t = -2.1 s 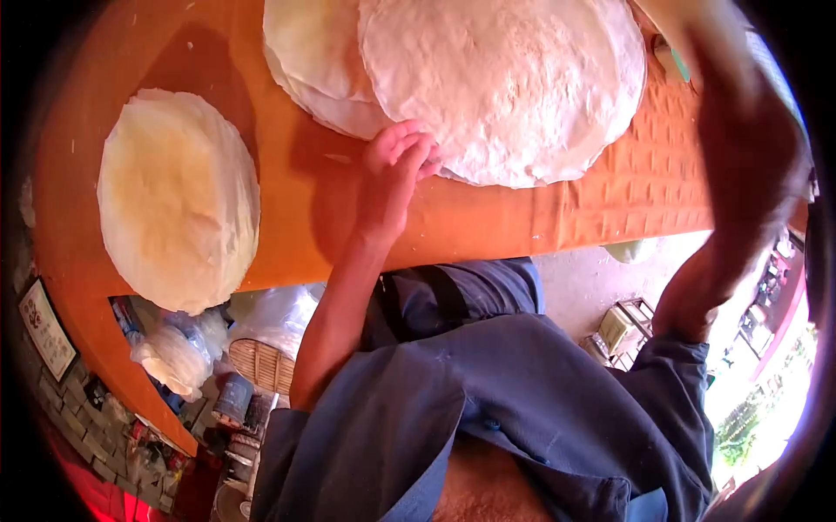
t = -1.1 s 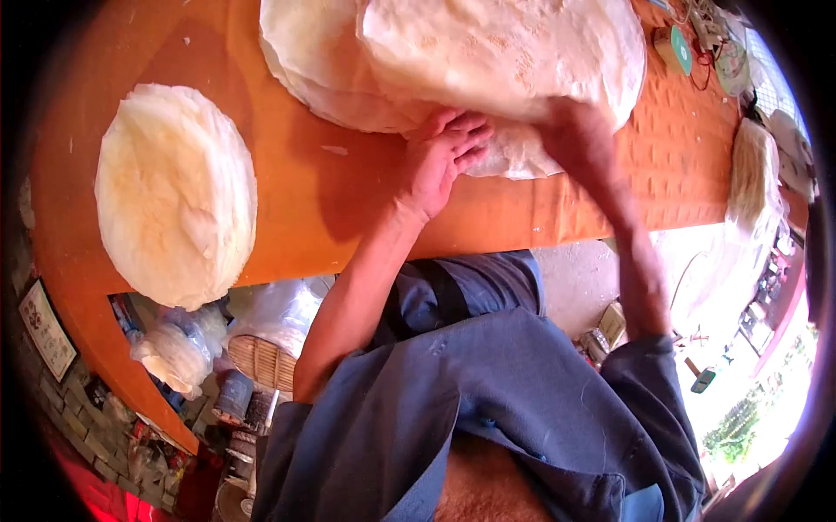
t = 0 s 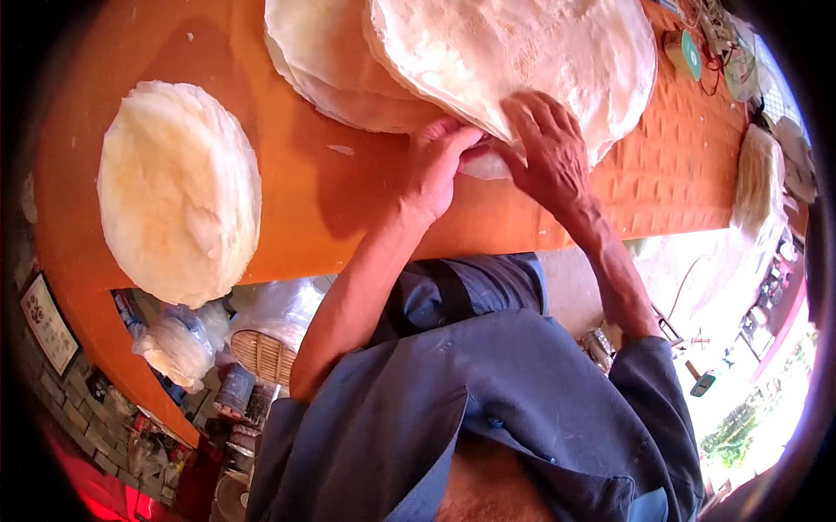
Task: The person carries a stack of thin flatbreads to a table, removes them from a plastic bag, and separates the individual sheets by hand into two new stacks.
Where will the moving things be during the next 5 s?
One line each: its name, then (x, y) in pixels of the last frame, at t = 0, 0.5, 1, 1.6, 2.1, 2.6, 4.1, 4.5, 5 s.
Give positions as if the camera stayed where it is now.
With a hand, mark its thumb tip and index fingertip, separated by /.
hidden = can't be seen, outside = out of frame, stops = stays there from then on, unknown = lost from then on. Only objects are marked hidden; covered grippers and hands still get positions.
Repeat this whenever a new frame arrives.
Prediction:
bunch of thin round flatbreads: (509, 55) (680, 5) (619, 22) (568, 43) (568, 45) (739, 74) (506, 31) (457, 12) outside
left hand: (475, 127)/(487, 118) (402, 123)/(410, 113) (509, 110)/(507, 104) (528, 104)/(532, 102) (524, 76)/(541, 78) (514, 85)/(513, 80) (401, 117)/(399, 108) (363, 88)/(370, 88) (362, 88)/(373, 84)
right hand: (511, 136)/(511, 109) (701, 38)/(707, 35) unknown

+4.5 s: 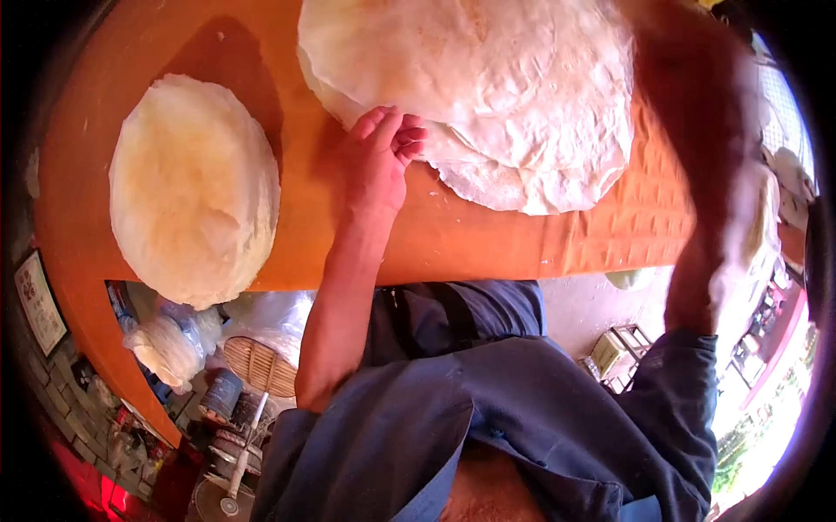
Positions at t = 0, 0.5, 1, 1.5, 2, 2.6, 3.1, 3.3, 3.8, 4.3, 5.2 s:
bunch of thin round flatbreads: (486, 51) (439, 30) (423, 42) outside (436, 75) (359, 14) (430, 107) (425, 106) (404, 91) (203, 184) (207, 187)
left hand: (393, 113)/(399, 114) (391, 113)/(401, 110) (363, 105)/(389, 88) (363, 75)/(397, 72) (398, 159)/(397, 149) (238, 136)/(299, 97) (316, 145)/(317, 131) (329, 134)/(322, 127) (216, 168)/(208, 151) (144, 268)/(142, 258) (152, 281)/(154, 269)
right hand: (653, 20)/(630, 7) (443, 84)/(439, 77) (427, 116)/(426, 74) (467, 3)/outside (445, 196)/(436, 170) (545, 88)/(520, 42) (553, 71)/(555, 70) (548, 75)/(544, 73) outside (201, 127)/(206, 115) (156, 121)/(162, 90)

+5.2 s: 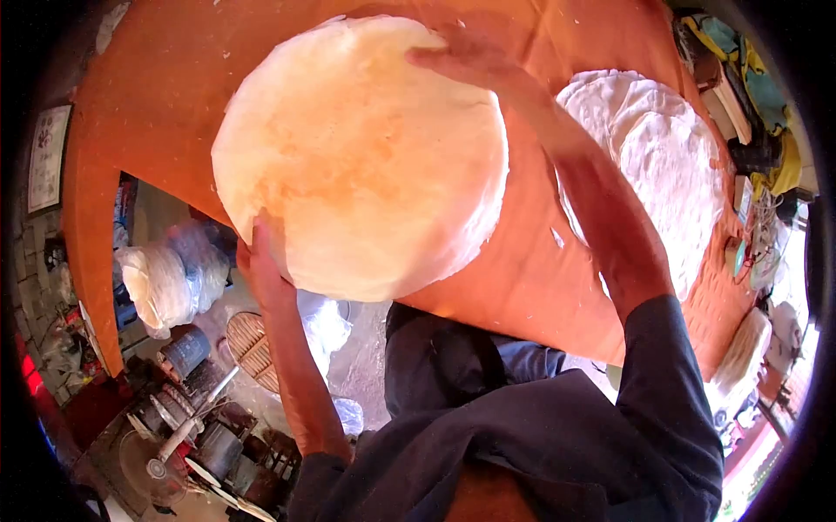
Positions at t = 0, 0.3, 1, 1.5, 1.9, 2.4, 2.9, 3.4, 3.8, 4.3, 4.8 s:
bunch of thin round flatbreads: (359, 157) (357, 163) (339, 155) (378, 156) stops
bunch of thin round flatbreads: (669, 176) (669, 176) (669, 176) (672, 210) (710, 195) (692, 240) (685, 231) (732, 252) (696, 238) (714, 219) (665, 175)
left hand: (256, 222)/(255, 208) (251, 234)/(263, 213) (270, 227)/(267, 230) (354, 243)/(329, 220) (611, 264)/(602, 250) (649, 241)/(651, 242) (641, 244)/(643, 231) (601, 248)/(592, 222) (600, 269)/(598, 254) (628, 233)/(620, 222) (626, 215)/(620, 207)
right hand: (413, 58)/(421, 32) (396, 32)/(388, 19) (556, 72)/(565, 57) (649, 276)/(663, 257) (741, 257)/(741, 249) (653, 290)/(658, 274) (653, 271)/(659, 262) (770, 281)/(771, 272) (680, 292)/(680, 284) (756, 240)/(757, 241) (686, 218)/(684, 220)

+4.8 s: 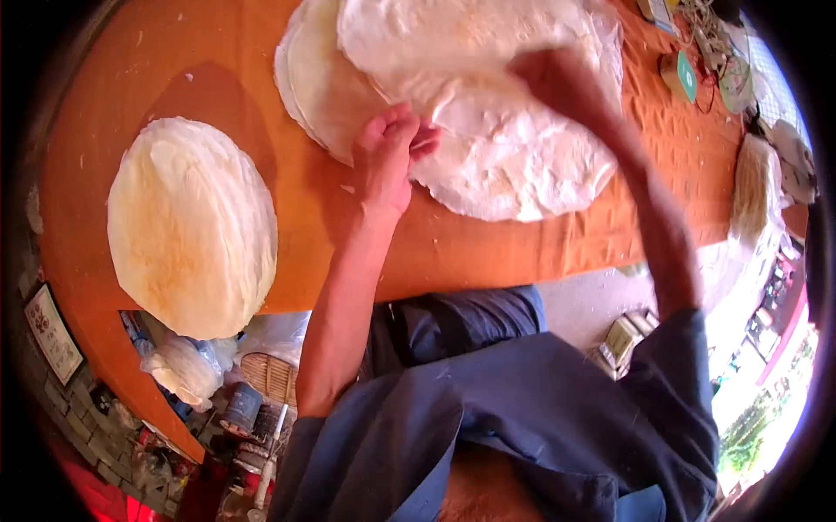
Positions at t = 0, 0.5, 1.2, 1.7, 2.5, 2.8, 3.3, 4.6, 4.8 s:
bunch of thin round flatbreads: (464, 29) (487, 26) (473, 51) (638, 6) (469, 49) (472, 51) (447, 33) (390, 85) (479, 53)
left hand: (409, 117)/(410, 110) (406, 114)/(407, 112) (443, 98)/(445, 104) (431, 98)/(435, 92) (405, 104)/(402, 110) (397, 96)/(396, 100) (382, 89)/(396, 90) (337, 134)/(370, 127) (345, 139)/(372, 130)
right hand: (535, 58)/(535, 63) (523, 73)/(518, 77) (472, 111)/(471, 85) outside (496, 100)/(483, 91) (484, 105)/(477, 97) (521, 71)/(511, 65) (402, 143)/(405, 130) outside

